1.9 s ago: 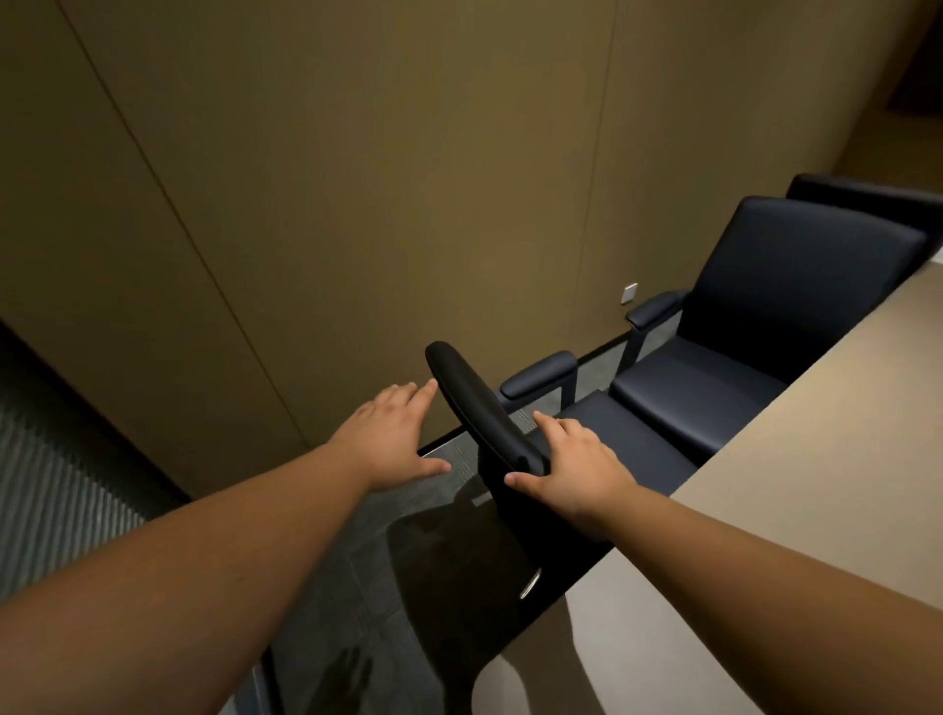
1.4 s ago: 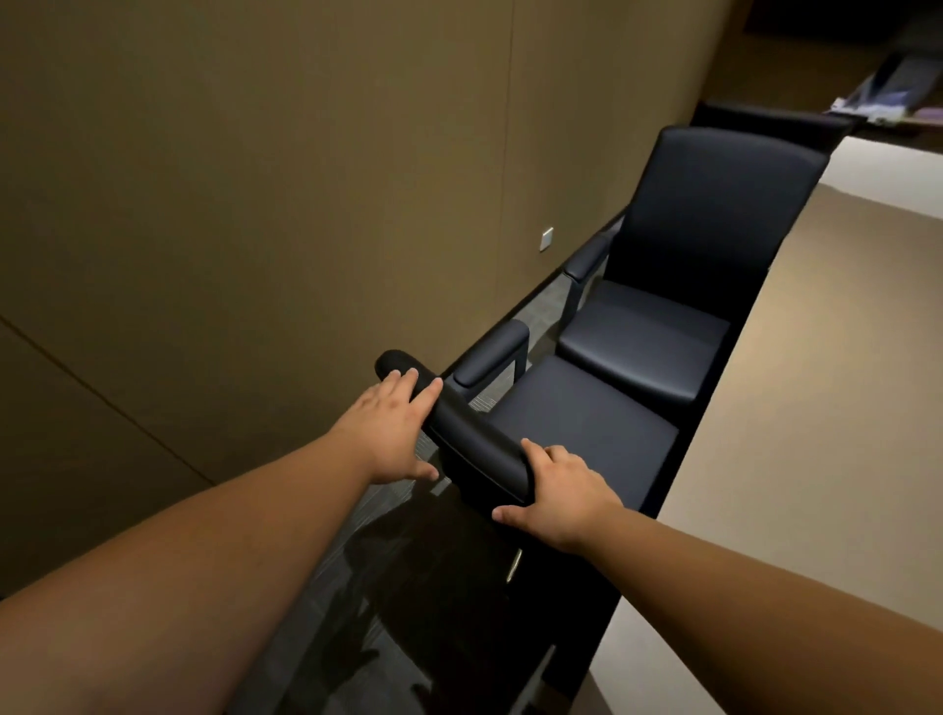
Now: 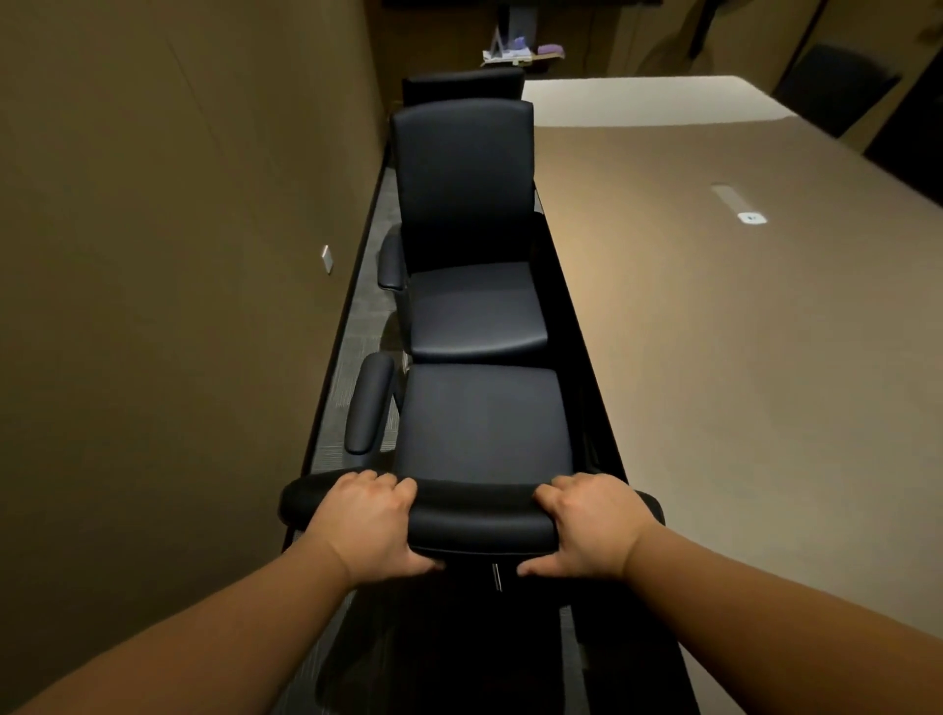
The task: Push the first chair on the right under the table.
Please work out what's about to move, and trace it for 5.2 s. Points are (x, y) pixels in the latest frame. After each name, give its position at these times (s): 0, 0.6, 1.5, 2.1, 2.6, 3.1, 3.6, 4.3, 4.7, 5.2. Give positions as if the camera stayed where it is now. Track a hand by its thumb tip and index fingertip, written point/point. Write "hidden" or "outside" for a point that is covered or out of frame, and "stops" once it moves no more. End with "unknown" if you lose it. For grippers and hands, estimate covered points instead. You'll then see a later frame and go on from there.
black office chair: (474, 501) (443, 537) (482, 507) (508, 460) (528, 442) (540, 420) (550, 387) (560, 377) (547, 381) (557, 377)
left hand: (442, 557)/(411, 496) (394, 596)/(387, 526) (421, 520)/(430, 460) (459, 446)/(476, 403) (486, 410)/(505, 375) (500, 386)/(525, 356) (522, 350)/(553, 327) (534, 344)/(565, 325) (526, 349)/(558, 330) (535, 349)/(568, 331)
right hand: (518, 567)/(539, 498) (479, 615)/(536, 548) (488, 570)/(557, 536) (505, 496)/(575, 494) (517, 461)/(584, 479) (525, 436)/(589, 463) (536, 394)/(591, 431) (544, 386)/(597, 425) (535, 395)/(589, 434) (547, 397)/(599, 436)

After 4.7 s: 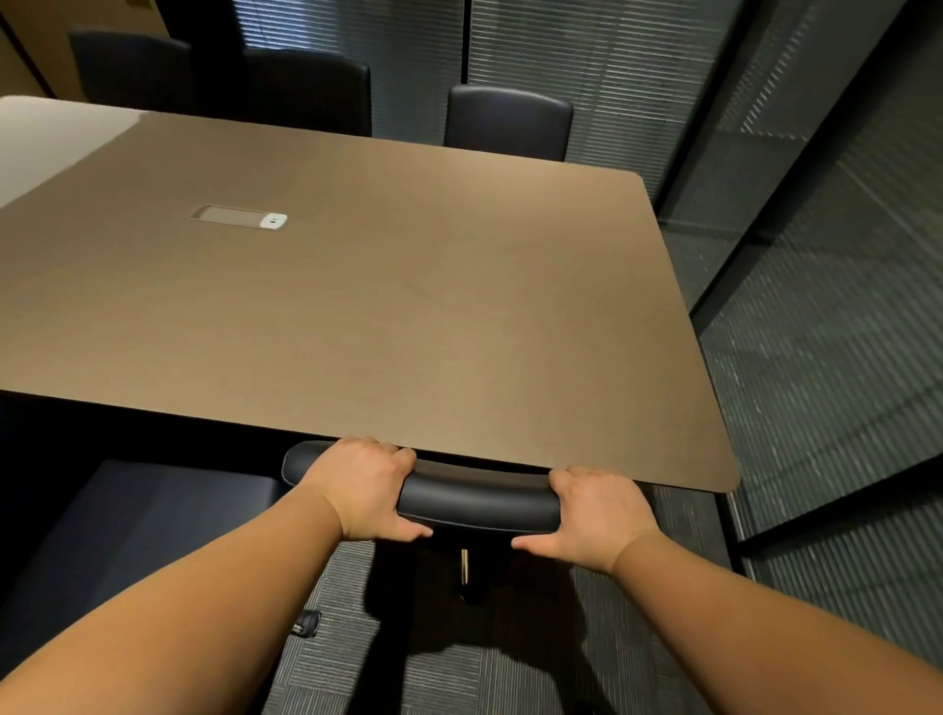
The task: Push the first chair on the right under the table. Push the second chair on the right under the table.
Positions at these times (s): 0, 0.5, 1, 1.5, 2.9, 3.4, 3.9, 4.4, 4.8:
black office chair: (81, 523) (81, 523) (81, 523) (81, 523) (81, 523) (81, 523) outside outside outside
left hand: (427, 530)/(398, 474) (428, 516)/(401, 462) (437, 486)/(398, 400) (264, 490)/(147, 403) outside outside outside outside outside
right hand: (514, 541)/(554, 493) (515, 526)/(552, 483) (509, 477)/(524, 418) (358, 446)/(353, 353) outside outside outside outside outside

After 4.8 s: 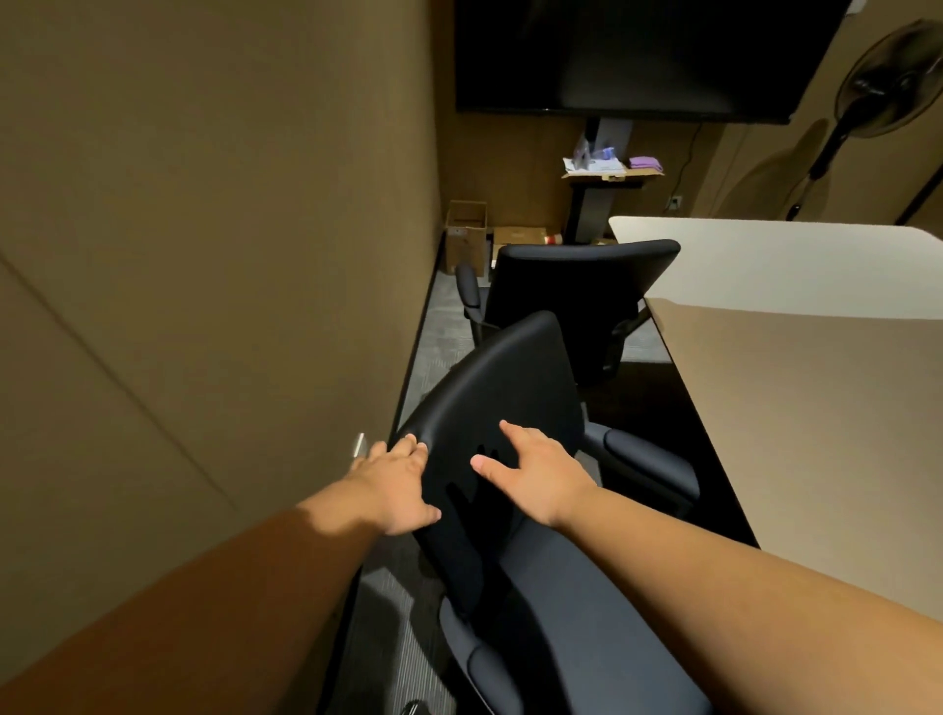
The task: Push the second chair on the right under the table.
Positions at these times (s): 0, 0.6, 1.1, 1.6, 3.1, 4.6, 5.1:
black office chair: (523, 516) (511, 576) (541, 604) (577, 644) (594, 639) (660, 647) (670, 656)
left hand: (439, 510)/(423, 437) outside/(428, 675) outside/(379, 676) outside/(493, 649) outside/(555, 637) (646, 604)/(659, 550) (650, 554)/(678, 517)
right hand: (474, 455)/(504, 415) (399, 562)/(437, 561) outside outside outside outside (709, 682)/outside

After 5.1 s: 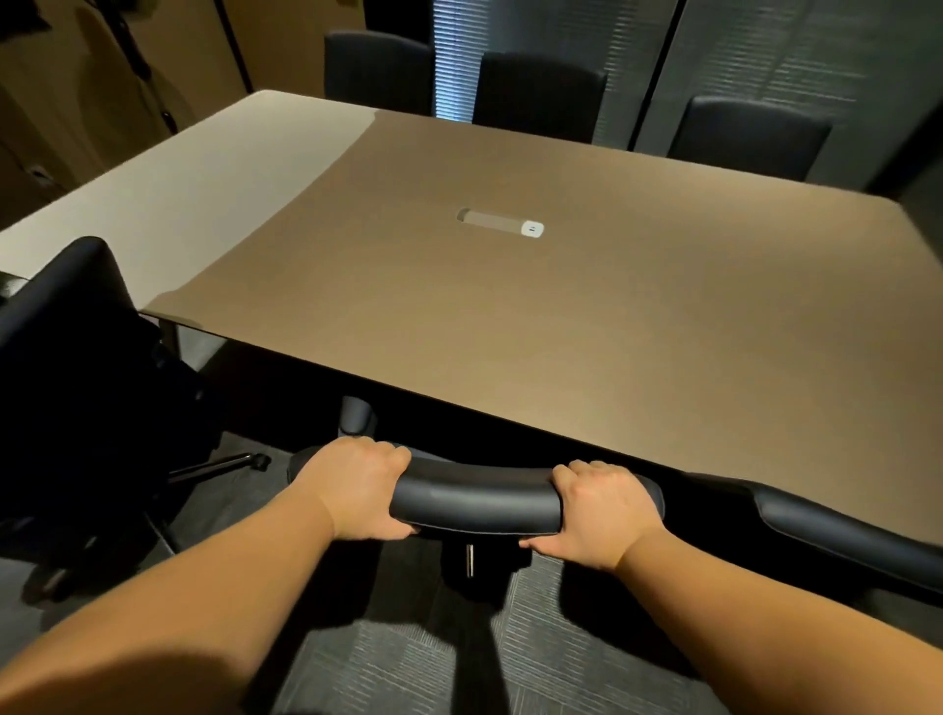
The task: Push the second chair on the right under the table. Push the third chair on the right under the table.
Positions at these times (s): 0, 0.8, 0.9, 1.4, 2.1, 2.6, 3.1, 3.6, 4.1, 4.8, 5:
black office chair: (474, 509) (466, 483) (464, 479) (469, 469) (462, 463) (430, 428) stops
black office chair: (81, 413) (81, 413) (81, 413) (81, 413) (81, 413) (81, 413) (81, 413) outside outside outside outside
left hand: (417, 525)/(396, 476) (410, 471)/(394, 425) (397, 460)/(384, 414) (368, 432)/(369, 392) (388, 411)/(381, 374) (279, 329)/(248, 265) (10, 343)/outside (6, 381)/outside outside outside outside
right hand: (523, 539)/(555, 487) (508, 489)/(547, 447) (489, 483)/(533, 446) (451, 458)/(502, 426) (454, 425)/(506, 412) (356, 352)/(391, 295) (94, 317)/(126, 248) (23, 329)/(48, 272) (31, 350)/(5, 284) (20, 398)/outside outside

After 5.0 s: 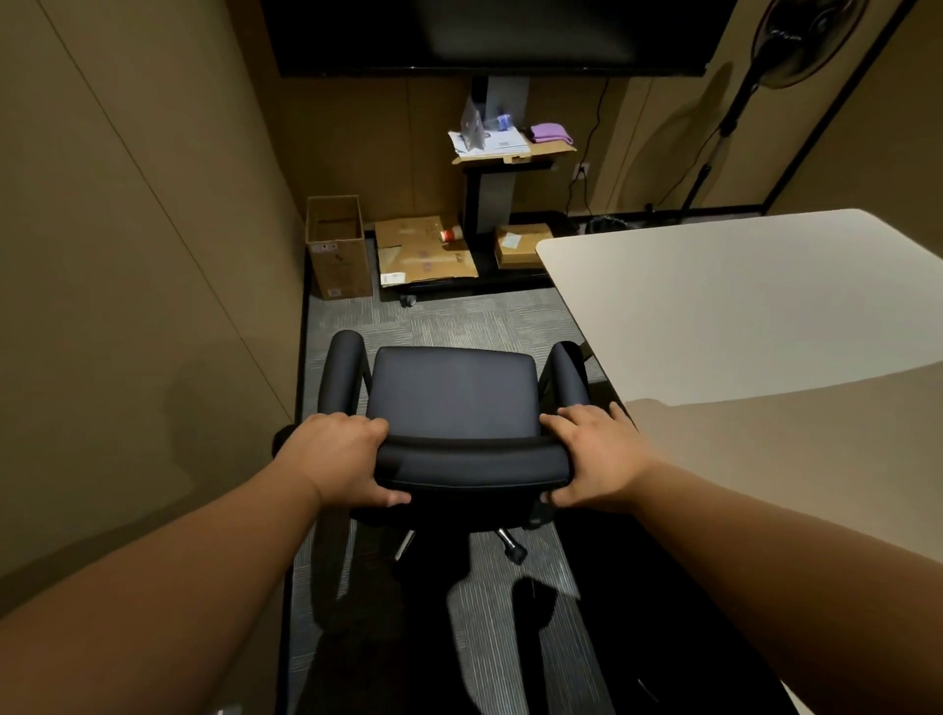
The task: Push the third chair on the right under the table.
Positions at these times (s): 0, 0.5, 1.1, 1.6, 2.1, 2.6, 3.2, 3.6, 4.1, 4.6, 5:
black office chair: (464, 460) (448, 441) (464, 490) (517, 584) (576, 602) (586, 555) (579, 518) (585, 511) (587, 473) (587, 459) (584, 453)
left hand: (411, 497)/(378, 446) (387, 460)/(360, 416) (395, 522)/(368, 468) (447, 657)/(421, 575) (523, 663)/(496, 576) (538, 556)/(524, 488) (545, 496)/(540, 442) (549, 478)/(546, 429) (549, 396)/(561, 359) (561, 367)/(574, 339) (553, 350)/(571, 324)
right hand: (542, 501)/(544, 417) (497, 476)/(534, 433) (516, 544)/(558, 497) outside/(643, 640) outside/(729, 687) (657, 653)/(718, 617) (644, 597)/(704, 582) (641, 576)/(702, 569) (609, 480)/(669, 497) (607, 454)/(664, 471) (590, 425)/(649, 449)

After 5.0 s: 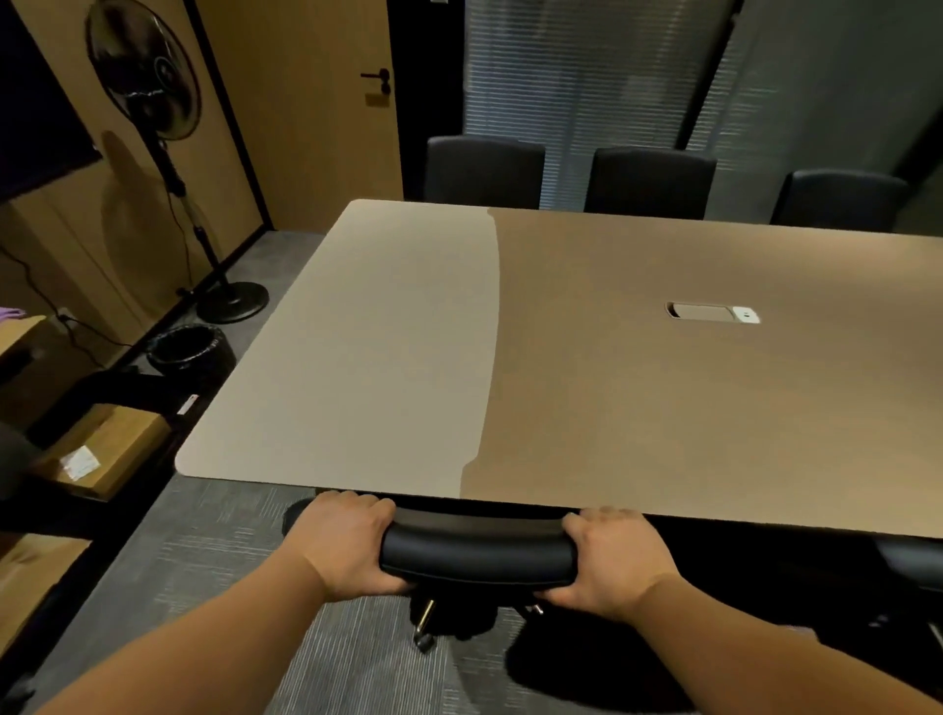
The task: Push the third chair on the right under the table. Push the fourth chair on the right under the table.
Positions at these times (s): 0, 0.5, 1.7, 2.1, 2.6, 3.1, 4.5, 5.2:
black office chair: (899, 582) (899, 582) (899, 582) (899, 582) (899, 582) (899, 582) outside outside
black office chair: (474, 563) (460, 558) (454, 547) (485, 551) stops
left hand: (419, 581)/(384, 530) (378, 566)/(353, 519) (375, 572)/(360, 501) (481, 488)/(457, 395) (715, 449)/(658, 359) (813, 460)/(758, 372) outside (914, 612)/(897, 567)
right hand: (539, 593)/(565, 533) (502, 583)/(535, 527) (497, 582)/(527, 519) (553, 510)/(584, 424) (836, 468)/(819, 390) outside/(933, 408) outside outside

